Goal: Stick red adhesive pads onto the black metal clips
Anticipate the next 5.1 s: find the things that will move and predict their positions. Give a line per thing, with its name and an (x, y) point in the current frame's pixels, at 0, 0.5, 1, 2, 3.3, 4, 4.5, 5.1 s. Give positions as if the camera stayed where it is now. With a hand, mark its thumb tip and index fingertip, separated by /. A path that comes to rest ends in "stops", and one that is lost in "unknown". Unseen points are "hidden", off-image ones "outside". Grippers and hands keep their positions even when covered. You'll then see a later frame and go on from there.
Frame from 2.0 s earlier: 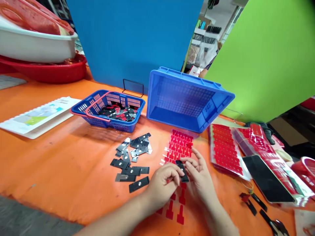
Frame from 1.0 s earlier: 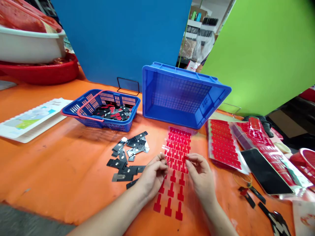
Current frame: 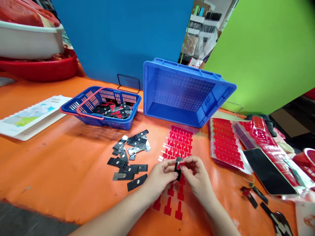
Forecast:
black metal clip: (178, 168) (178, 169) (177, 169) (177, 169) (177, 171) (178, 170) (166, 158) (136, 181)
red T-shaped adhesive pad: (179, 167) (179, 166) (179, 166) (179, 167) (179, 165) (179, 165) (166, 153) (137, 179)
left hand: (181, 175)/(182, 162) (180, 174)/(182, 160) (180, 174)/(181, 159) (180, 174)/(180, 161) (181, 172)/(180, 166) (180, 172)/(181, 166) (167, 158)/(167, 152) (139, 186)/(139, 183)
right hand: (185, 166)/(186, 163) (183, 169)/(183, 164) (183, 168)/(183, 164) (182, 170)/(180, 166) (183, 162)/(183, 163) (183, 160)/(180, 165) (176, 167)/(173, 160) (188, 165)/(184, 160)

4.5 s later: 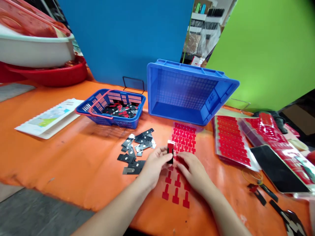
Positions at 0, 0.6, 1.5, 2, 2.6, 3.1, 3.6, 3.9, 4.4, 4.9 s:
black metal clip: (170, 153) (143, 175) (156, 146) (164, 150) (167, 151) (172, 155) stops
black metal clip: (147, 176) (149, 177) (166, 160) (174, 152) (174, 152) (181, 160) (182, 162) stops
clear sheet of red adhesive pads: (182, 161) (181, 159) (181, 168) (181, 168) (180, 169) stops
red T-shaped adhesive pad: (170, 148) (144, 172) hidden hidden hidden hidden hidden hidden hidden hidden
left hand: (171, 153)/(172, 148) (146, 180)/(146, 176) (164, 148)/(167, 146) (176, 155)/(173, 143) (174, 154)/(177, 152) (182, 162)/(182, 159) (183, 165)/(186, 156) stops
right hand: (180, 162)/(177, 156) (192, 160)/(188, 155) (189, 176)/(184, 172) (179, 164)/(179, 163) (181, 167)/(177, 167) (189, 159)/(191, 156) (187, 161)/(186, 157) stops

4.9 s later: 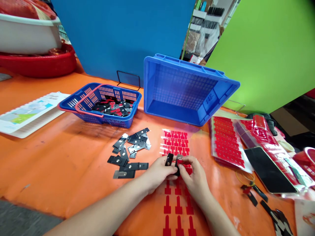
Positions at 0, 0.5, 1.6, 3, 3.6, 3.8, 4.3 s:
black metal clip: (169, 160) (169, 160) (172, 162) (134, 165) (143, 154) (141, 158) (151, 153)
black metal clip: (178, 166) (178, 166) (179, 169) (136, 164) (147, 155) (146, 159) (153, 151)
red T-shaped adhesive pad: (180, 163) (180, 163) (180, 163) (136, 164) (147, 154) (144, 157) hidden
left hand: (180, 169)/(182, 160) (179, 168)/(181, 159) (184, 169)/(180, 166) (140, 171)/(138, 168) (145, 156)/(151, 154) (143, 158)/(149, 160) (159, 155)/(161, 155)
right hand: (182, 165)/(182, 162) (183, 166)/(181, 160) (185, 160)/(183, 160) (179, 167)/(175, 164) (171, 177)/(169, 171) (168, 175)/(166, 169) (167, 175)/(166, 170)

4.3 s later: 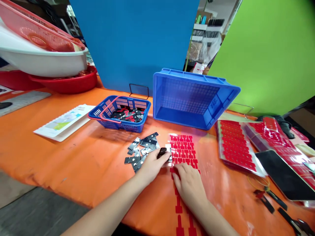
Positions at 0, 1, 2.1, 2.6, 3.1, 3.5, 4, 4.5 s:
black metal clip: (161, 153) (173, 152) (180, 160) stops
black metal clip: (163, 151) (174, 151) (182, 160) stops
black metal clip: hidden (179, 154) (187, 165) stops
left hand: (169, 155)/(170, 155) (180, 155)/(180, 154) (189, 167)/(188, 165) (188, 168)/(188, 166) (189, 168)/(188, 166) (188, 168)/(188, 166) (188, 168)/(187, 166) (189, 165)/(187, 166)
right hand: (177, 175)/(175, 170) (176, 174)/(173, 173) (192, 163)/(192, 160) (191, 163)/(192, 160) (191, 164)/(191, 160) stops

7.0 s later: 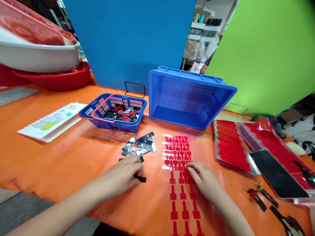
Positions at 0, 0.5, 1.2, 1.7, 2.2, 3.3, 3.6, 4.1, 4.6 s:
black metal clip: (139, 178) (180, 157) (184, 160) (184, 163) (184, 164) (184, 164) (184, 165) stops
red T-shaped adhesive pad: hidden hidden hidden (193, 161) (186, 161) stops
left hand: (138, 179)/(140, 179) (179, 158)/(180, 157) (185, 164)/(186, 158) (186, 168)/(189, 156) (186, 168)/(189, 155) (186, 168)/(190, 156) (186, 168)/(190, 156) (186, 169)/(190, 158) (189, 166)/(190, 160)
right hand: (192, 169)/(187, 168) (189, 176)/(187, 177) (186, 178)/(186, 179) (196, 163)/(196, 160) (189, 162)/(189, 158) (189, 164)/(188, 160) (188, 164)/(187, 160) (189, 165)/(185, 161) (189, 160)/(189, 159)

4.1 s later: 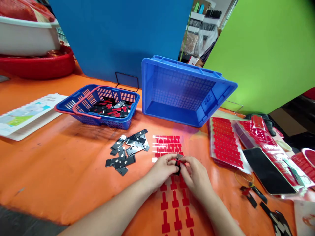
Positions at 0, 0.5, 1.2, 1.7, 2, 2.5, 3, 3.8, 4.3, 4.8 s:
black metal clip: (178, 166) (179, 168) (179, 168) (181, 168) (162, 159) (133, 144) (132, 143) (174, 170) (173, 168) (173, 166)
black metal clip: hidden hidden hidden hidden hidden hidden hidden (185, 167) (178, 169) (181, 173)
red T-shaped adhesive pad: (179, 162) (180, 161) (180, 161) (183, 164) (163, 156) (133, 144) (133, 142) hidden hidden hidden
red T-shaped adhesive pad: hidden hidden hidden hidden hidden hidden hidden (185, 181) (186, 174) (187, 164)
left hand: (180, 170)/(185, 158) (184, 167)/(184, 161) (184, 168)/(184, 161) (185, 172)/(185, 166) (159, 149)/(158, 147) (137, 149)/(132, 148) (138, 148)/(133, 146) (183, 164)/(184, 165) (180, 162)/(183, 163) (183, 167)/(186, 165)
right hand: (184, 165)/(180, 161) (184, 160)/(184, 159) (184, 159)/(183, 160) (188, 154)/(183, 159) (181, 162)/(178, 160) (194, 161)/(188, 159) (189, 184)/(186, 176) (190, 183)/(189, 182) (194, 189)/(191, 187) (188, 164)/(190, 161)

